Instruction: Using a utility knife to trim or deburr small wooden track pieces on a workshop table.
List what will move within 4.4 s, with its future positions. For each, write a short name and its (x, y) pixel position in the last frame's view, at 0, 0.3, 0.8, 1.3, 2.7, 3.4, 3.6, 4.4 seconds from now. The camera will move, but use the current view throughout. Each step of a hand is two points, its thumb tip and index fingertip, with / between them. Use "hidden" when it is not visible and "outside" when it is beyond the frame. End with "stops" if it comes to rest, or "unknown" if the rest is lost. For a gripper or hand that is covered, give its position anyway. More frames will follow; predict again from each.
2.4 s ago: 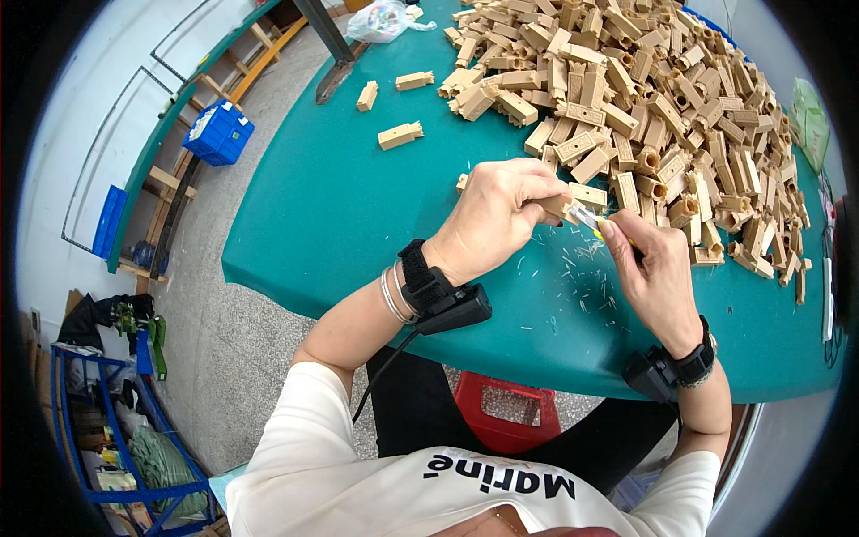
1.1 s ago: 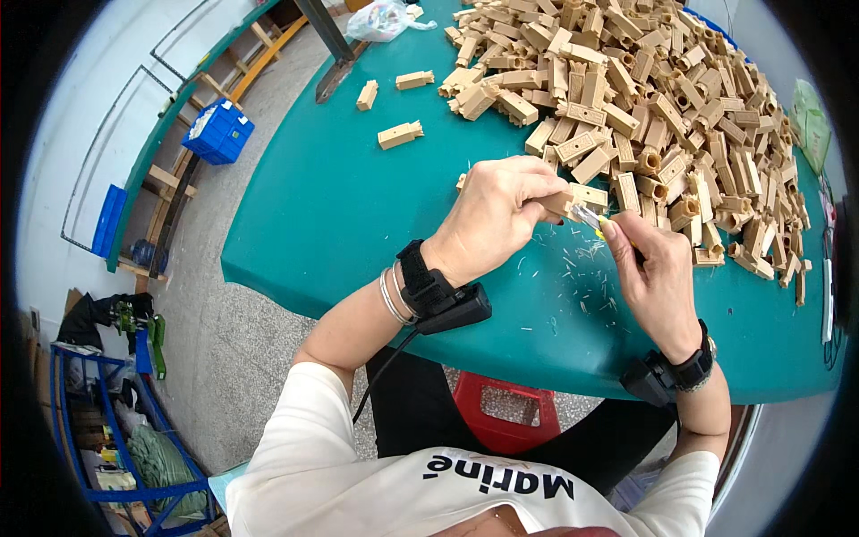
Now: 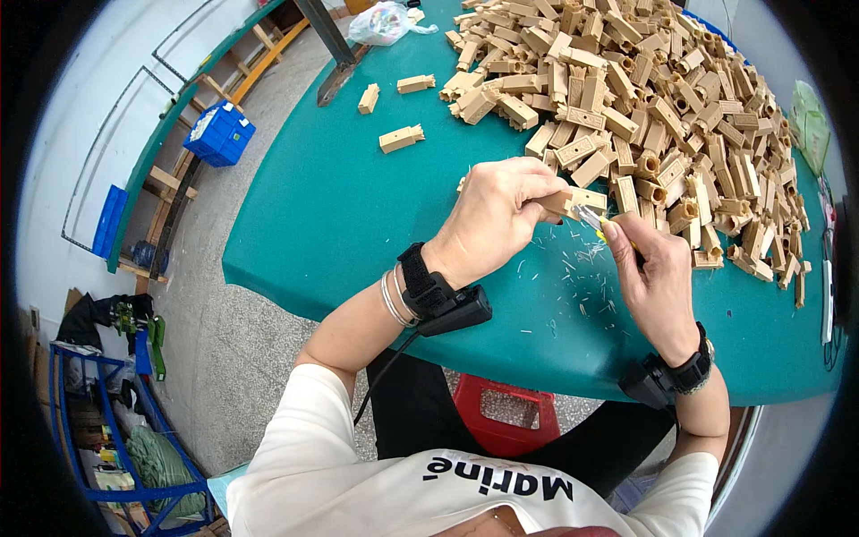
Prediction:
wooden track piece: (556, 203) (554, 202) (554, 204) (555, 205) (567, 211) (570, 222) (570, 225) (563, 240)
yellow utility knife: (603, 230) (602, 229) (601, 230) (599, 234) (608, 227) (630, 228) (629, 229) (610, 245)
left hand: (535, 201)/(565, 189) (534, 201)/(564, 189) (535, 201)/(564, 193) (538, 202)/(568, 191) (565, 234)/(580, 201) (569, 244)/(575, 217) (571, 250)/(573, 223) (564, 262)/(580, 235)
right hand: (608, 228)/(621, 244) (607, 227)/(619, 245) (605, 229)/(619, 246) (604, 232)/(616, 251) (573, 239)/(590, 214) (597, 227)/(606, 213) (599, 230)/(607, 217) (581, 232)/(579, 227)

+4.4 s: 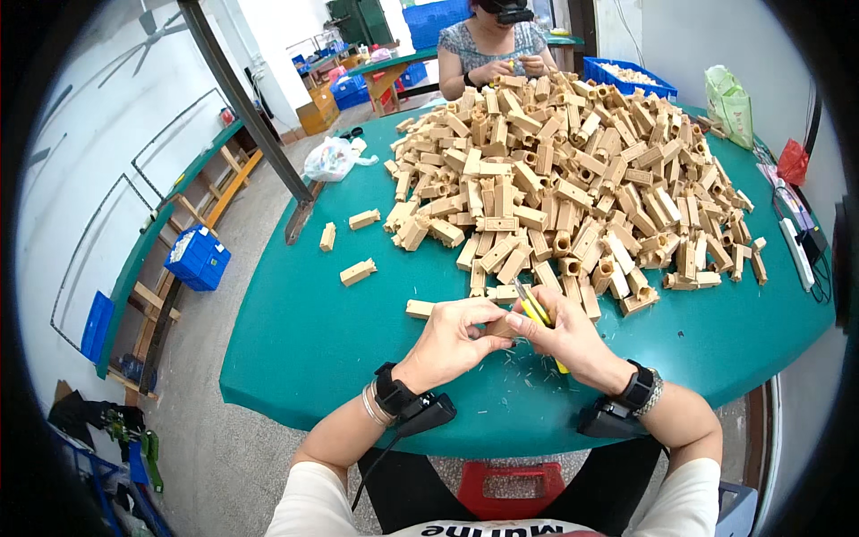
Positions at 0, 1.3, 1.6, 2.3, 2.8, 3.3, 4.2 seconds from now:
wooden track piece: (502, 326) (492, 292) (505, 314) (497, 293) (490, 302) stops
yellow utility knife: (538, 320) (546, 279) (544, 287) (545, 279) (530, 290) stops
left hand: (507, 344)/(516, 319) (491, 308)/(497, 281) (508, 331)/(510, 300) (487, 291)/(505, 274) (488, 297)/(506, 286) (489, 298)/(510, 288) (484, 296)/(500, 308)
right hand: (508, 318)/(511, 312) (546, 286)/(543, 266) (524, 303)/(532, 296) (545, 286)/(542, 265) (538, 301)/(533, 277) (537, 303)/(529, 278) (542, 293)/(535, 271)

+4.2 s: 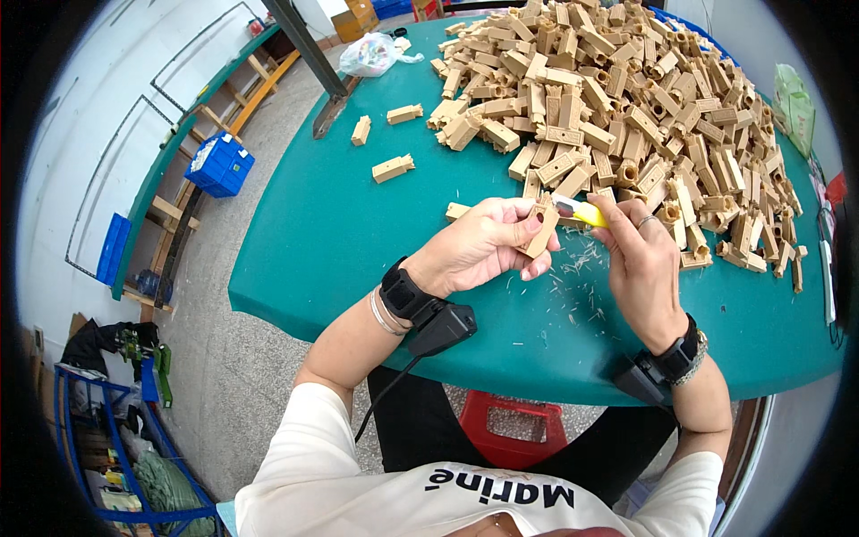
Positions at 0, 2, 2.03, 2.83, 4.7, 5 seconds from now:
wooden track piece: (538, 230) (569, 264) (566, 260) (361, 140) stops
yellow utility knife: (591, 213) (618, 251) (622, 244) (625, 233) (625, 274) (615, 297)
left hand: (539, 214)/(554, 233) (584, 271)/(593, 261) (578, 261)/(587, 251) (424, 169)/(411, 173) unknown
right hand: (601, 226)/(598, 199) (608, 245)/(620, 240) (612, 239)/(623, 233) (602, 228)/(618, 235) (653, 278)/(643, 287) (643, 274)/(621, 297)

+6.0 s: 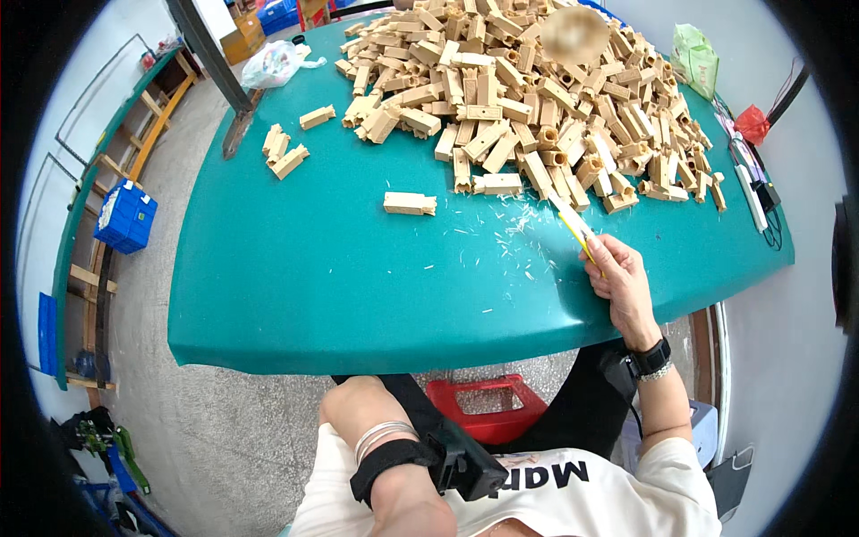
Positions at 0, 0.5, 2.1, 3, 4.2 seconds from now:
yellow utility knife: (578, 232) (539, 225) stops
right hand: (592, 240)/(583, 259) (565, 272)/(571, 222) (595, 430)/(587, 417) (590, 416)/(579, 410) (588, 421)/(576, 406)

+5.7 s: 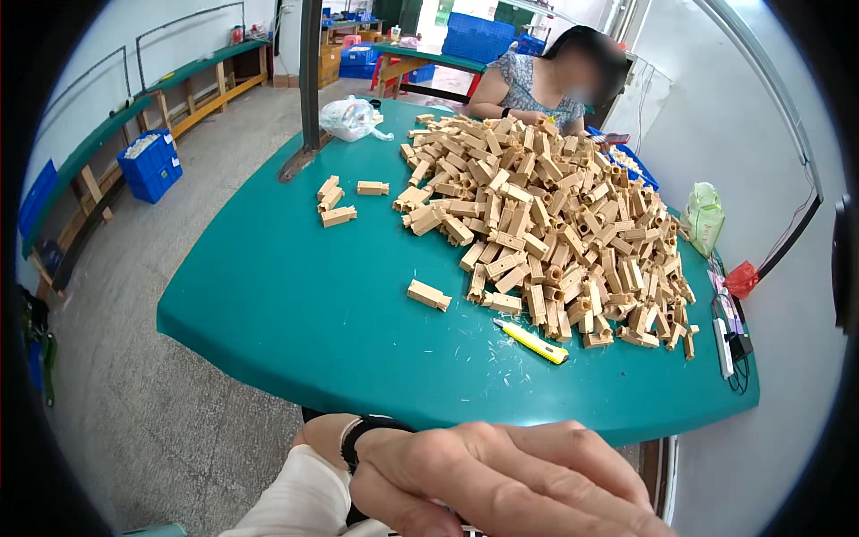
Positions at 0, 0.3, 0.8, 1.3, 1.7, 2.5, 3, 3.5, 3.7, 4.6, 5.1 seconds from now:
left hand: outside (420, 532)/outside (429, 535)/outside (405, 502)/outside outside outside outside/(390, 511) outside/(390, 531) (395, 530)/(385, 499) (480, 515)/(444, 496) (487, 492)/(471, 502)
right hand: (527, 520)/(519, 506) (527, 520)/(519, 506) (527, 520)/(519, 505) (540, 477)/(529, 468) (627, 394)/(628, 373) (596, 422)/(602, 396) (567, 447)/(579, 420) stops

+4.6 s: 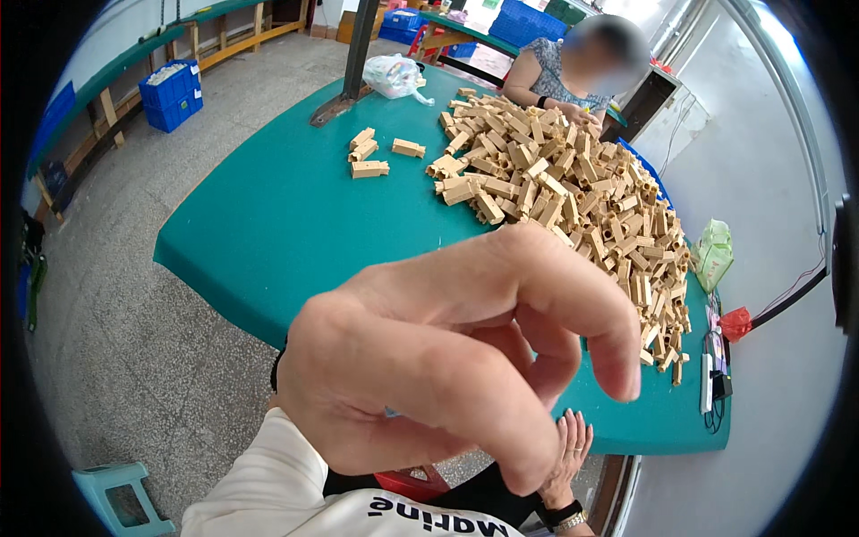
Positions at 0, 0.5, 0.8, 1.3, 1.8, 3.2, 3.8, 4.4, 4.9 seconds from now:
left hand: (551, 514)/(518, 496) (543, 488)/(541, 500) (579, 507)/(556, 495) (547, 494)/(551, 517) (571, 531)/(552, 497) (465, 375)/(484, 361) (466, 374)/(484, 361) (467, 374)/(483, 362) (469, 373)/(480, 355)

